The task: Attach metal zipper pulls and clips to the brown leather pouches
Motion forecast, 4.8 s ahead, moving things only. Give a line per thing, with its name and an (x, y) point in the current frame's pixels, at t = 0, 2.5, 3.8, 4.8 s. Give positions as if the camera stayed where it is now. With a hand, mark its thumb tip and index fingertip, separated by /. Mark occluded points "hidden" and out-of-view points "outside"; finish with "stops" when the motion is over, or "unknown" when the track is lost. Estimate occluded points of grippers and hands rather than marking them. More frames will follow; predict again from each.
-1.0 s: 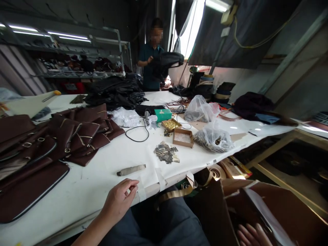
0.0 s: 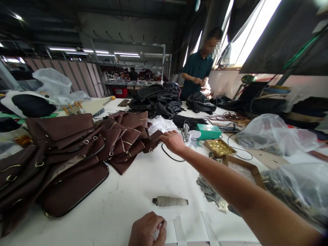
brown leather zip pouch: (153, 141) (177, 238) (173, 219) (173, 219)
gold metal clasp: hidden (204, 168) outside outside
left hand: (162, 223)/(165, 230) (170, 244)/(161, 228) outside outside
right hand: (162, 140)/(159, 140) (208, 174)/(205, 171) outside outside

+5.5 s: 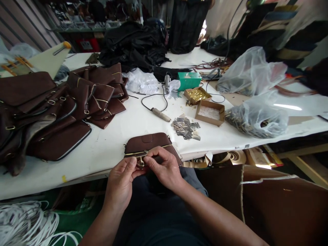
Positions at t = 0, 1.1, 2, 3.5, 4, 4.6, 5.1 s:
brown leather zip pouch: (150, 148) (150, 148) (150, 148) (144, 168) (145, 174) (146, 185) (142, 188)
gold metal clasp: (140, 162) (149, 165) (151, 163) (152, 153) (156, 164) (158, 170) (158, 169)
left hand: (135, 157)/(140, 159) (146, 170)/(143, 164) (151, 164)/(148, 154) (145, 160)/(151, 150) (148, 168)/(156, 158) (152, 178)/(161, 164) (150, 180)/(156, 169)
right hand: (145, 157)/(147, 160) (155, 166)/(149, 167) (154, 168)/(153, 166) (153, 154)/(155, 157) (157, 167)/(159, 172) (156, 177)/(161, 175) (156, 174)/(161, 173)

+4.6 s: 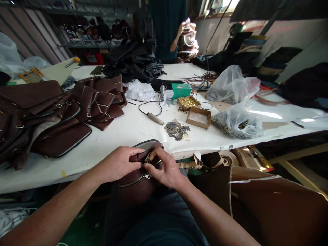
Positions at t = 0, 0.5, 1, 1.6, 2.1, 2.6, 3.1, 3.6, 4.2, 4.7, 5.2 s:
brown leather zip pouch: (138, 175) (139, 177) (142, 176) (146, 173) (144, 184) (136, 178) (135, 172) (105, 142) (119, 168) (136, 155) (137, 152)
gold metal clasp: (148, 159) (148, 159) (150, 158) (147, 166) (141, 161) hidden hidden hidden hidden hidden hidden
left hand: (142, 164)/(151, 155) (141, 166)/(147, 159) (143, 165)/(150, 160) (142, 167)/(146, 163) (140, 160)/(141, 156) (135, 156)/(136, 150) (134, 153)/(139, 147) (112, 154)/(120, 145) (151, 195)/(144, 172) (149, 189)/(152, 171) (148, 173)/(152, 164)
right hand: (146, 163)/(150, 162) (147, 163)/(151, 163) (147, 162)/(152, 162) (151, 164)/(152, 154) (142, 156)/(143, 148) (135, 154)/(141, 158) (136, 151)/(140, 162) (117, 153)/(124, 149) (136, 165)/(138, 162) (156, 161)/(157, 165) (154, 161)/(155, 166)

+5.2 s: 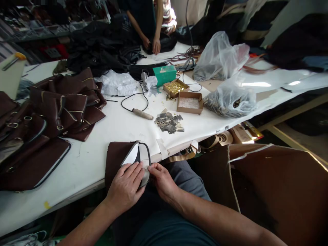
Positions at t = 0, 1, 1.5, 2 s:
small metal backing plate: hidden (179, 127) (145, 163) (138, 160)
right hand: (148, 166)/(152, 170) (182, 129)/(181, 129) (149, 159)/(148, 160) (140, 165)/(138, 164)

